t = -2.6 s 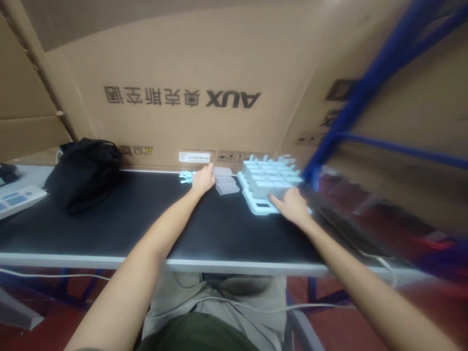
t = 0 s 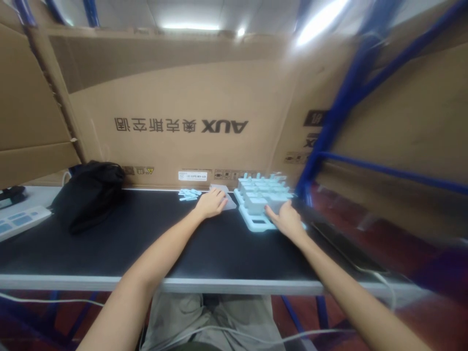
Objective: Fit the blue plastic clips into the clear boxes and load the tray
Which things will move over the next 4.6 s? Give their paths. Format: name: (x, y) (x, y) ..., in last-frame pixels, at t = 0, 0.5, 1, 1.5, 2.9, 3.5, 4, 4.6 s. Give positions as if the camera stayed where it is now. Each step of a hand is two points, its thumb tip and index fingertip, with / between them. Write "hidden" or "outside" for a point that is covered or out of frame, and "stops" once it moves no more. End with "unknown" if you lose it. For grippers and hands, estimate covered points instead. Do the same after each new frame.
clear plastic box: (276, 206) (239, 202) (219, 209) (217, 216) (196, 192) (223, 191) (222, 194) (223, 196)
blue plastic stick clip: hidden (239, 185) (205, 182) (186, 194) hidden hidden hidden hidden
flat blue plastic lid: hidden (239, 194) (218, 201) (213, 209) hidden hidden hidden hidden
left hand: (227, 199)/(225, 199) (242, 180)/(242, 186) (200, 176)/(198, 179) (186, 194)/(186, 194) (180, 193)/(182, 195) (199, 204)/(201, 204) (210, 211)/(212, 213) (207, 210)/(210, 212)
right hand: (267, 205)/(281, 204) (231, 207)/(239, 198) (214, 215)/(222, 206) (215, 224)/(219, 215) (192, 195)/(195, 188) (223, 196)/(220, 185) (224, 199)/(219, 191) (258, 192)/(258, 188)

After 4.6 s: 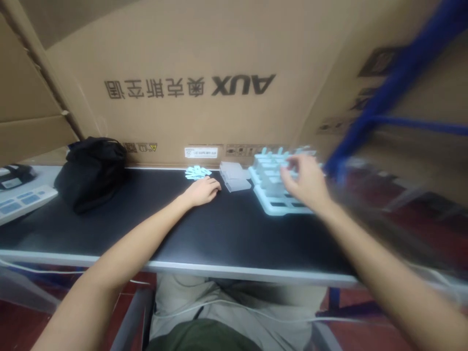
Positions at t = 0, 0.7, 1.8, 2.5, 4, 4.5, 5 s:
clear plastic box: (273, 186) (274, 188) (249, 187) (212, 164) (238, 177) (235, 181) (234, 181)
blue plastic stick clip: hidden hidden (208, 159) (189, 172) hidden hidden hidden
flat blue plastic lid: hidden (273, 176) (248, 177) (205, 162) hidden hidden hidden
left hand: (216, 190)/(220, 191) (215, 190)/(219, 192) (205, 149)/(207, 154) (183, 172)/(188, 172) (226, 181)/(230, 170) (226, 182)/(229, 174) (224, 181)/(228, 178)
right hand: (279, 168)/(279, 163) (261, 189)/(279, 195) (239, 194)/(248, 186) (206, 170)/(209, 157) (241, 184)/(237, 173) (240, 189)/(236, 176) (240, 190)/(233, 180)

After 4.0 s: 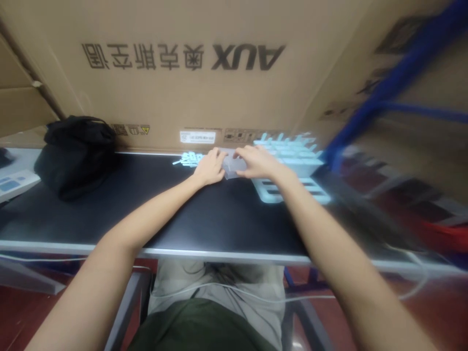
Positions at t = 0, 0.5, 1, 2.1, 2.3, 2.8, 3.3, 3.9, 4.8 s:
clear plastic box: hidden hidden (307, 170) (308, 171) (308, 171) (306, 170) (328, 148) (207, 149) (204, 139)
flat blue plastic lid: hidden hidden hidden (308, 162) (308, 162) (307, 161) (330, 139) (202, 149) (195, 160)
left hand: (222, 169)/(226, 157) (222, 170)/(225, 162) (219, 170)/(224, 167) (218, 171)/(222, 166) (218, 171)/(222, 165) (212, 170)/(216, 165) (187, 156)/(189, 155) (176, 163)/(177, 165) (175, 164)/(179, 162)
right hand: (237, 172)/(233, 161) (235, 177)/(232, 164) (235, 178)/(229, 168) (295, 172)/(304, 172) (295, 171)/(309, 173) (295, 171)/(309, 169) (304, 151)/(324, 147) (209, 158)/(208, 149) (196, 148)/(201, 139)

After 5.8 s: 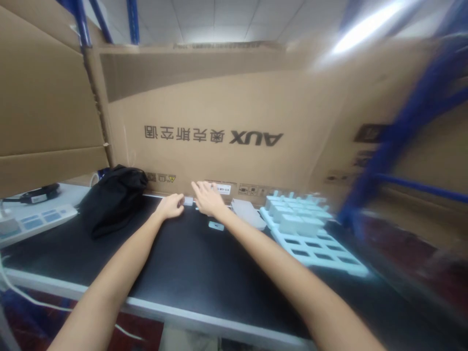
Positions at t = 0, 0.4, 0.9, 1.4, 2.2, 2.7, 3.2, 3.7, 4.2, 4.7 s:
clear plastic box: (187, 201) (184, 200) (184, 200) (184, 200) (186, 202) (186, 200) (186, 201) (178, 199) (184, 200) (184, 200)
clear plastic box: (308, 229) (308, 229) (306, 229) (312, 228) (314, 227) (281, 186) (224, 202) (220, 198) (206, 195) (181, 203)
blue clip with lid: hidden hidden hidden hidden (313, 216) (278, 174) (220, 199) hidden hidden hidden
left hand: (181, 207)/(182, 205) (198, 213)/(198, 211) (208, 221)/(208, 222) (207, 217)/(208, 218) (190, 206)/(192, 204) (184, 206)/(188, 202) (185, 206)/(189, 202) (192, 208)/(194, 207) (178, 200)/(181, 195) (178, 202)/(173, 196)
right hand: (196, 197)/(193, 183) (316, 203)/(325, 197) (293, 229)/(303, 223) (298, 228)/(312, 231) (303, 225)/(324, 227) (269, 188)/(281, 180) (218, 202)/(224, 195) (215, 204)/(221, 192) (205, 204)/(207, 192) (186, 209)/(185, 197)

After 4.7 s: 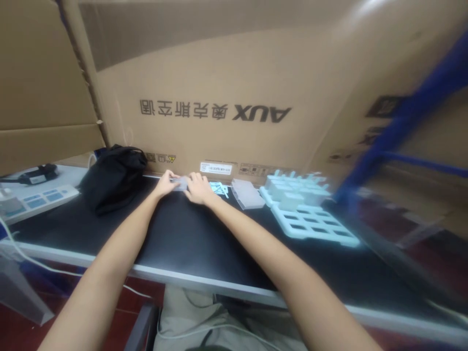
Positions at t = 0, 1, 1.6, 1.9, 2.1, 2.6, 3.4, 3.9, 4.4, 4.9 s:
clear plastic box: (289, 201) (290, 204) (289, 204) (292, 202) (302, 201) (304, 203) (241, 177) (222, 183) (224, 169) (203, 185)
blue clip with lid: hidden (290, 193) (288, 193) (293, 191) (303, 190) (306, 191) (239, 168) (216, 182) hidden hidden
right hand: (186, 189)/(185, 178) (277, 205)/(294, 211) (278, 204)/(296, 207) (280, 202)/(297, 206) (285, 201)/(301, 202) (284, 201)/(298, 201) (240, 183)/(240, 179) (220, 186)/(221, 183) (217, 177)/(222, 169) (202, 185)/(205, 173)

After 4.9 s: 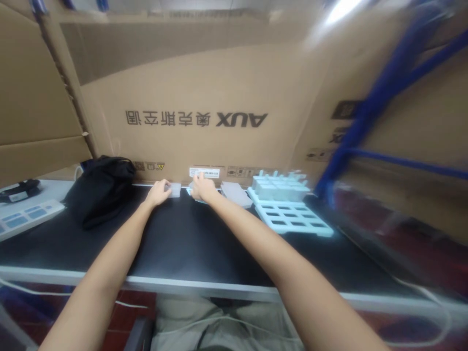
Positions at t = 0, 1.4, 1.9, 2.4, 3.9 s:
clear plastic box: (194, 188) (173, 197) stops
clear plastic box: (298, 194) hidden (302, 193) (319, 178) (205, 176)
blue clip with lid: hidden hidden (301, 184) (320, 169) hidden

